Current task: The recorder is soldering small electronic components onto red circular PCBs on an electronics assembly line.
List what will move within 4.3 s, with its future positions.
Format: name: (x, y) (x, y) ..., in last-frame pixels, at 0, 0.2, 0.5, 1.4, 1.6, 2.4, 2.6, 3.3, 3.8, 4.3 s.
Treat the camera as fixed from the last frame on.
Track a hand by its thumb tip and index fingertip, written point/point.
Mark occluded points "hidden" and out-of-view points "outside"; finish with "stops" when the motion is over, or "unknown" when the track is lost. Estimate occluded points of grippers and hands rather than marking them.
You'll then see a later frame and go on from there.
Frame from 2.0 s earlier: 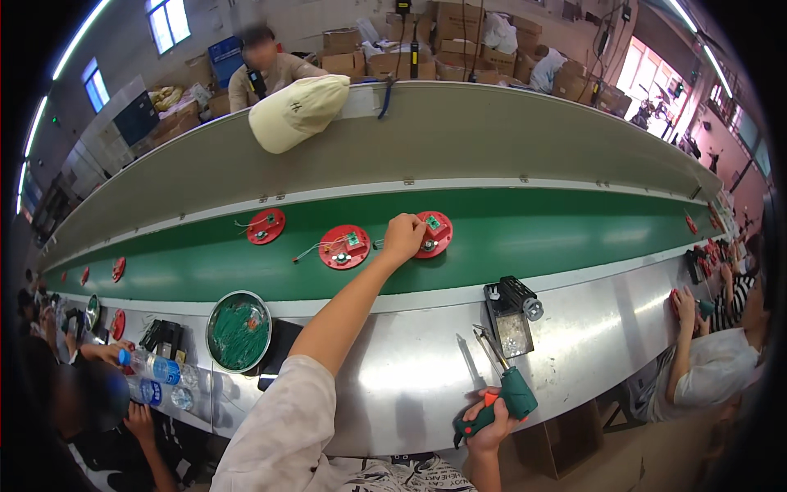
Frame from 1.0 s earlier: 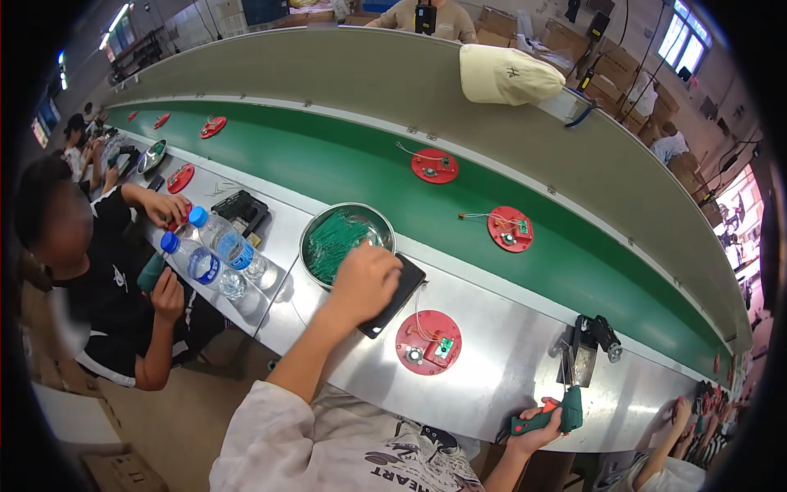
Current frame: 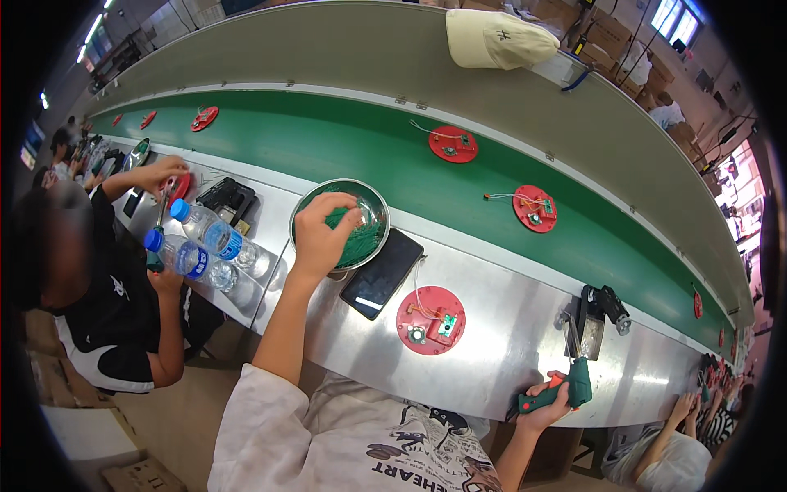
green soldering gun: (575, 383) (576, 382) (575, 383) (482, 403) (483, 402) (506, 414) (505, 414) (481, 403) (474, 399) (481, 395)
left hand: (354, 213)/(353, 206) (341, 205)/(343, 198) (334, 197)/(339, 192) (427, 327)/(429, 324) (427, 328)/(430, 323) (425, 327)/(427, 323) (423, 327)/(427, 321) (416, 327)/(423, 318) (413, 326)/(421, 317) (410, 322)/(417, 315)
right hand: (569, 382)/(560, 375) (569, 383)/(560, 375) (567, 382)/(562, 371) (464, 409)/(469, 397) (459, 410)/(467, 404) (481, 417)/(485, 400) (480, 416)/(486, 396) (458, 409)/(467, 389) stops

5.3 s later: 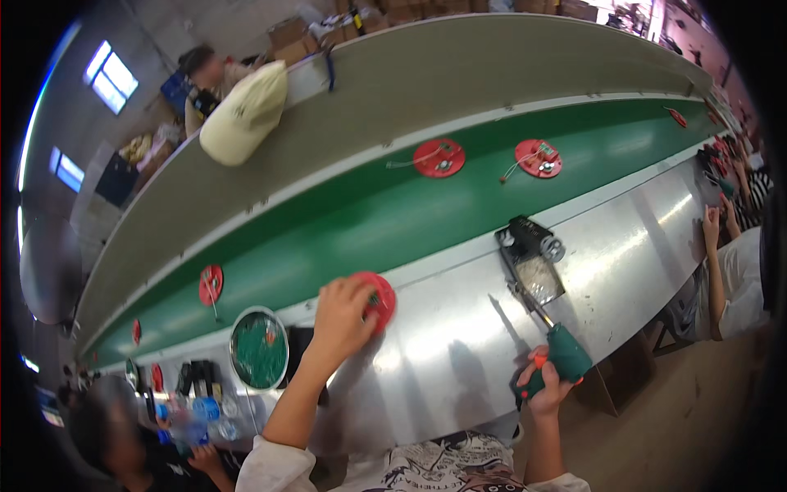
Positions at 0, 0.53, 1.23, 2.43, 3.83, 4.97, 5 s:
green soldering gun: (564, 351) (559, 357) (555, 348) (559, 337) (520, 373) (469, 410) (469, 411)
red disc with circuit board: (370, 303) (359, 205) stops
red disc with circuit board: (439, 157) (452, 151) (415, 193) (374, 379) stops
left hand: (372, 314)/(372, 283) (438, 163)/(429, 148) (388, 187)/(393, 196) (273, 348)/(269, 345) (306, 388)/(303, 386) (369, 394)/(364, 392) (369, 394)/(365, 391)
right hand: (545, 366)/(542, 347) (542, 365)/(536, 355) (538, 357)/(530, 358) (546, 345)/(541, 338) (504, 388)/(503, 362) (456, 427)/(449, 409) (456, 427)/(449, 408)

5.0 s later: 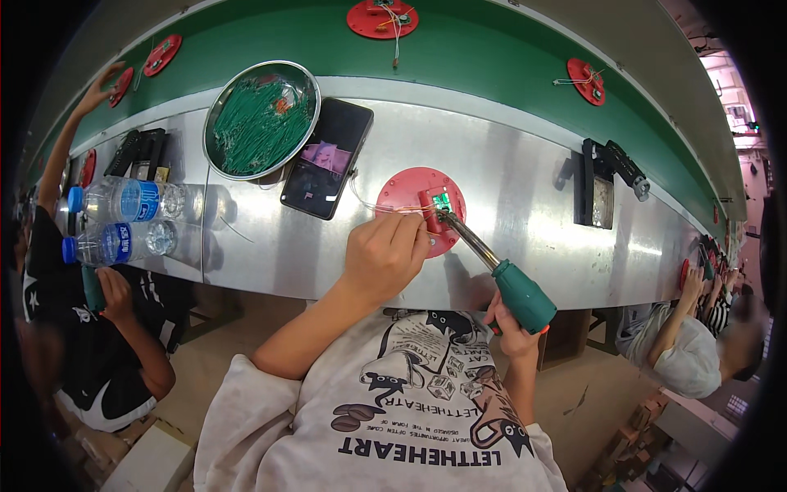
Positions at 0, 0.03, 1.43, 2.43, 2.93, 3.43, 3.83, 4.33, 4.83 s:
green soldering gun: (520, 293) (520, 293) (530, 297) (522, 297) (521, 296) (545, 290) (575, 279) (597, 285) (601, 275)
red disc with circuit board: (382, 18) (382, 18) (382, 18) (382, 18) (382, 18) (382, 18) (382, 18) (382, 18) (567, 68)
red disc with circuit board: (422, 212) (422, 212) (422, 212) (422, 212) (422, 212) (422, 212) (422, 212) (450, 198) (560, 29)
left hand: (420, 226)/(418, 221) (420, 227)/(419, 220) (387, 229)/(390, 208) (420, 225)/(421, 217) (424, 225)/(423, 218) (423, 223)/(423, 218) (417, 221)/(415, 212) (442, 218)/(438, 174) (564, 63)/(537, 47)
right hand: (496, 307)/(497, 282) (496, 307)/(497, 282) (505, 309)/(506, 280) (496, 309)/(497, 295) (496, 307)/(497, 294) (523, 302)/(516, 282) (556, 285)/(546, 267) (585, 288)/(571, 270) (594, 278)/(581, 264)

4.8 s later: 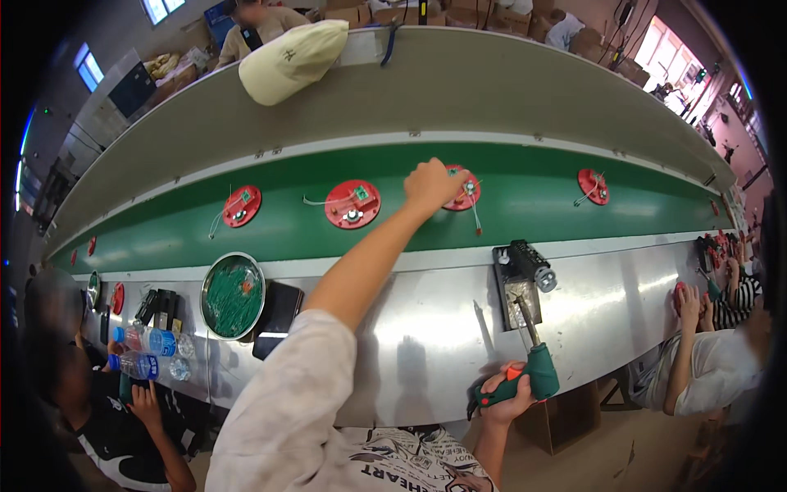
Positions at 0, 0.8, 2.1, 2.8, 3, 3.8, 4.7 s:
green soldering gun: (539, 370) (543, 359) (533, 357) (527, 362) (499, 385) (454, 400) (471, 394)
red disc with circuit board: (460, 188) (371, 347) (358, 348) stops
left hand: (462, 181)/(438, 175) (357, 346)/(371, 320) (242, 275)/(237, 273) (270, 292)/(268, 286) (331, 342)/(330, 337) (361, 356)/(358, 353) (362, 355)/(359, 355)
right hand: (530, 376)/(515, 366) (533, 364)/(519, 358) (525, 361)/(509, 357) (514, 372)/(501, 361) (481, 396)/(476, 377) (432, 415)/(436, 401) (451, 409)/(451, 384)

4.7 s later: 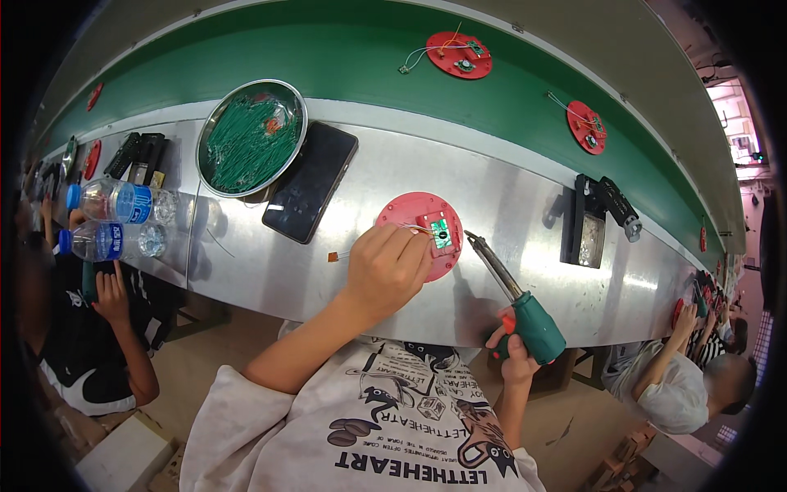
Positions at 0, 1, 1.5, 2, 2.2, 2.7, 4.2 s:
green soldering gun: (535, 325) (515, 327) (527, 327) (553, 319) (572, 318) (581, 321) (584, 305)
red disc with circuit board: (421, 235) (421, 235) (421, 235) (421, 235) (436, 222) (542, 130) (542, 130)
red disc with circuit board: (459, 55) (459, 55) (459, 55) (459, 55) (459, 55) (552, 91) (406, 240)
left hand: (424, 246)/(422, 246) (416, 251)/(423, 242) (415, 252)/(423, 242) (421, 253)/(426, 235) (434, 238)/(451, 186) (549, 97)/(533, 82) (383, 186)/(377, 170)
right hand: (512, 337)/(513, 306) (490, 340)/(493, 312) (501, 336)/(503, 314) (532, 328)/(526, 306) (556, 323)/(548, 302) (570, 321)/(559, 304) (579, 304)/(561, 292)

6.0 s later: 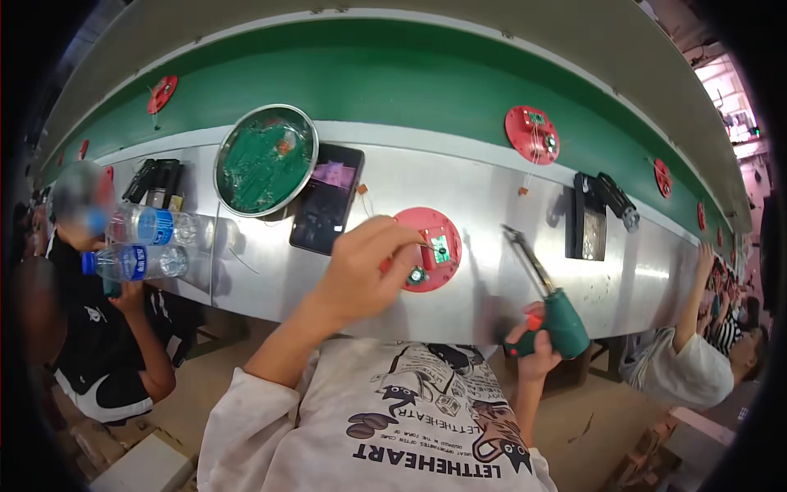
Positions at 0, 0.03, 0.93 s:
green soldering gun: (562, 322) (555, 325) (508, 335)
left hand: (397, 236)/(400, 230) (409, 248)/(412, 241) (420, 260)/(421, 257)
right hand: (547, 331)/(537, 309) (536, 334)/(527, 312) (481, 345)/(485, 330)

